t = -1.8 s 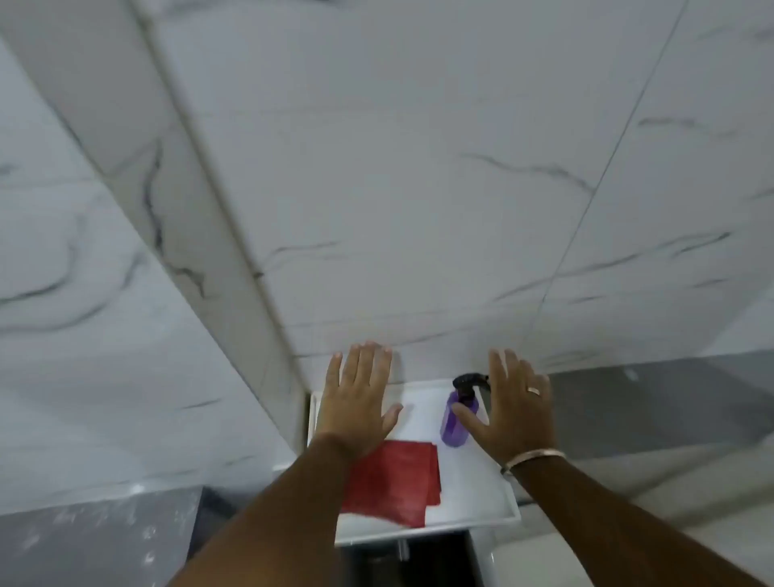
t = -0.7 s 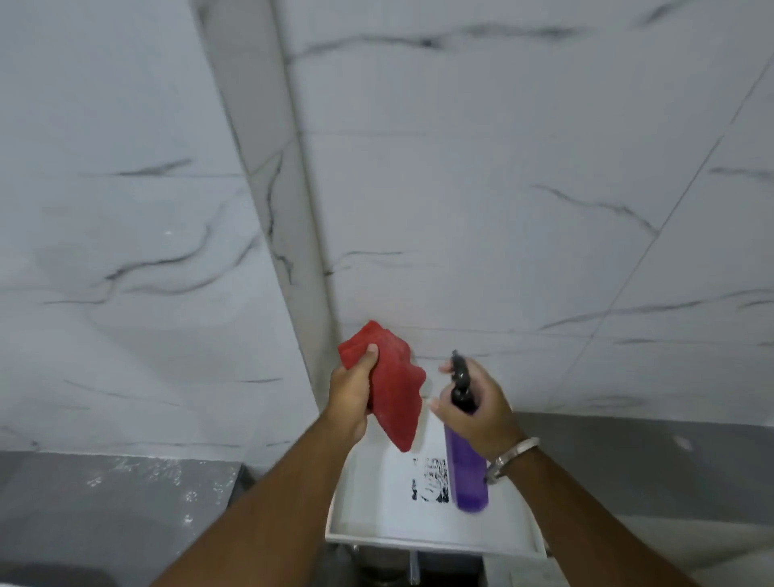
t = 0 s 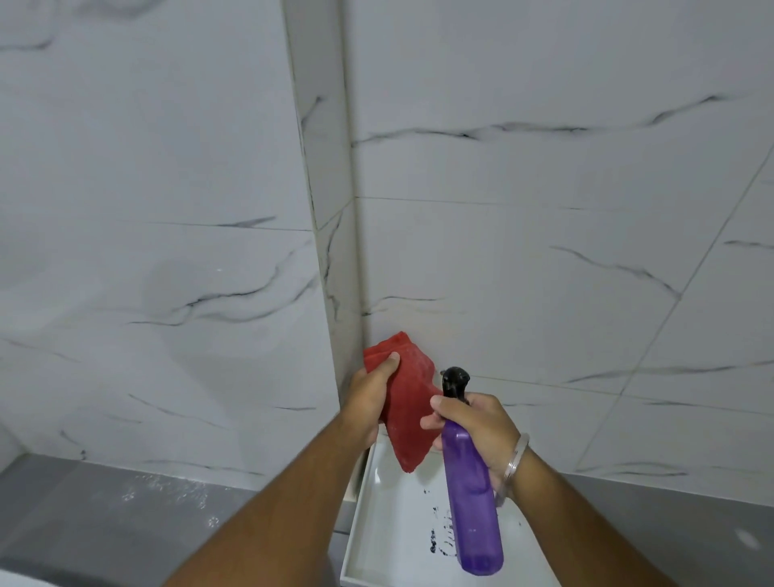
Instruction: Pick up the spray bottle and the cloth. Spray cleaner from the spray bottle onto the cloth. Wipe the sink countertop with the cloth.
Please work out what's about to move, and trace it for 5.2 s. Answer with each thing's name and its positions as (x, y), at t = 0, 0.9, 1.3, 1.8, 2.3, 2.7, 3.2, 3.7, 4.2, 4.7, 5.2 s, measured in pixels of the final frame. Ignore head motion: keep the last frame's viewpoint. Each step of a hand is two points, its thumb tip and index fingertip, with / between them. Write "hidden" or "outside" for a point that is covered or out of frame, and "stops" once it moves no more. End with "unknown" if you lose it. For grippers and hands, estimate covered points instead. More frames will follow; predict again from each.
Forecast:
red cloth: (405, 399) (410, 390) (414, 400) (416, 400) (422, 406) (429, 417) (409, 438) (329, 490) (36, 490) (60, 524) (133, 515)
purple spray bottle: (468, 482) (506, 545) (504, 529) (498, 511) (528, 542) (522, 517) (500, 508) (483, 498) hidden hidden hidden
left hand: (396, 354)/(405, 363) (397, 346)/(402, 355) (399, 349)/(406, 360) (397, 348)/(409, 361) (395, 355)/(406, 366) (395, 364)/(409, 374) (380, 390)/(391, 395) (287, 450)/(314, 445) (9, 512)/(20, 486) outside outside
right hand: (429, 401)/(428, 407) (457, 468)/(456, 461) (454, 442)/(453, 442) (448, 421)/(443, 425) (467, 457)/(460, 457) (460, 443)/(458, 442) (476, 480)/(502, 440) (428, 528)/(408, 502) (90, 487)/(70, 474) (61, 570)/(77, 532) (154, 532)/(160, 489)

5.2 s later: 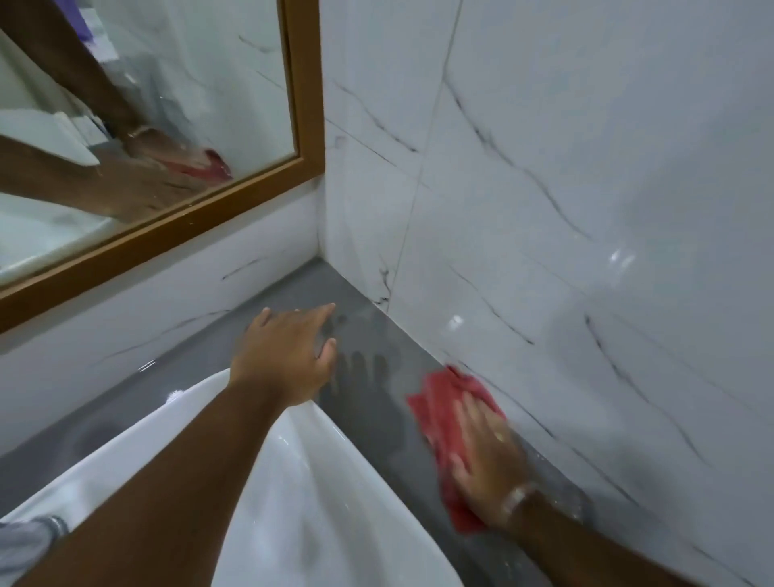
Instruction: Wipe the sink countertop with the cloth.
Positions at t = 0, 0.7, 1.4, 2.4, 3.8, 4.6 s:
red cloth: (455, 438) (488, 464) (511, 485) (430, 405) (384, 384) (505, 482)
left hand: (330, 339)/(328, 305) (328, 337)/(330, 309) (333, 340)/(333, 310) (333, 341)/(333, 302) (330, 341)/(333, 304) (414, 421)/(391, 351)
right hand: (454, 457)/(459, 402) (492, 500)/(487, 435) (511, 507)/(504, 445) (433, 436)/(432, 368) (379, 407)/(384, 364) (504, 498)/(505, 442)

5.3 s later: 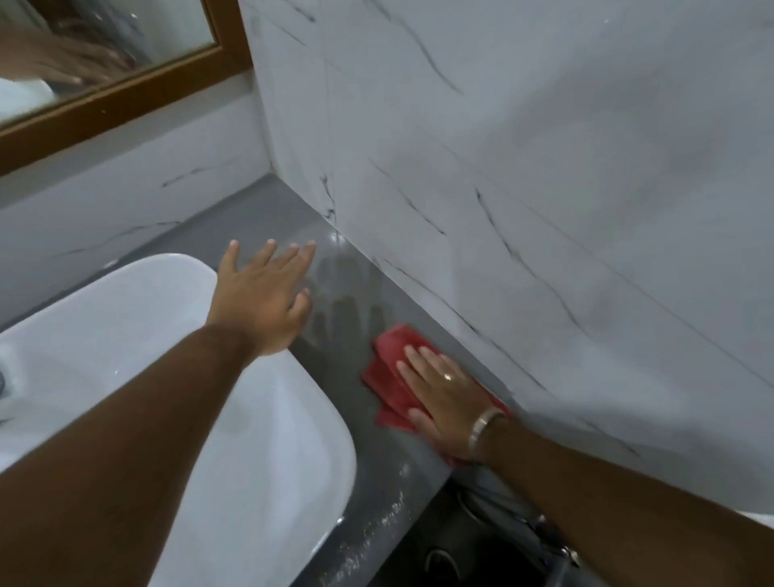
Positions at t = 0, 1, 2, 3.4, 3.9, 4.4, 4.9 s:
red cloth: (414, 385) (383, 484) (382, 491) (323, 571) (342, 546) (354, 528) outside
left hand: (305, 287)/(307, 241) outside outside outside outside outside outside
right hand: (422, 406)/(416, 358) (397, 510)/(380, 459) (345, 532)/(360, 471) (364, 573)/(344, 513) outside/(320, 537) outside/(335, 526) outside

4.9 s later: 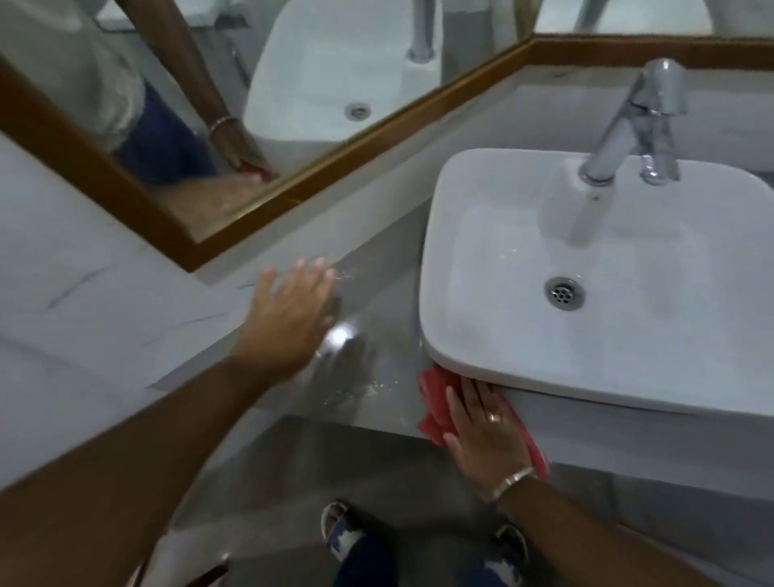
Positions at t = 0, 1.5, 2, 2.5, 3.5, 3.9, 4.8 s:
red cloth: (460, 414) hidden hidden (238, 379) (194, 392) (308, 314) (370, 348)

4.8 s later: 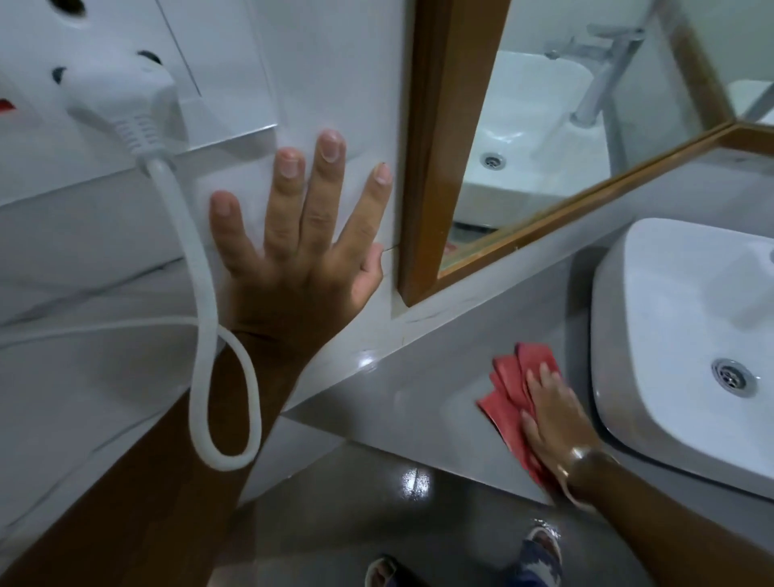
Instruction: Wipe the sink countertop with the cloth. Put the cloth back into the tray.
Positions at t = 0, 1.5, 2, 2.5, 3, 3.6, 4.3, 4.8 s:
red cloth: (525, 405) (536, 404) (505, 385) (560, 464) (565, 483) (699, 578) outside outside
left hand: (354, 226)/(356, 159) (345, 243)/(329, 171) (334, 229)/(323, 171) (383, 391)/(376, 342) (548, 474)/(538, 440) (665, 539)/(658, 511) outside outside
right hand: (525, 409)/(535, 367) (507, 396)/(539, 369) (491, 403)/(492, 355) (537, 519)/(518, 457) (591, 488)/(577, 439) outside outside outside

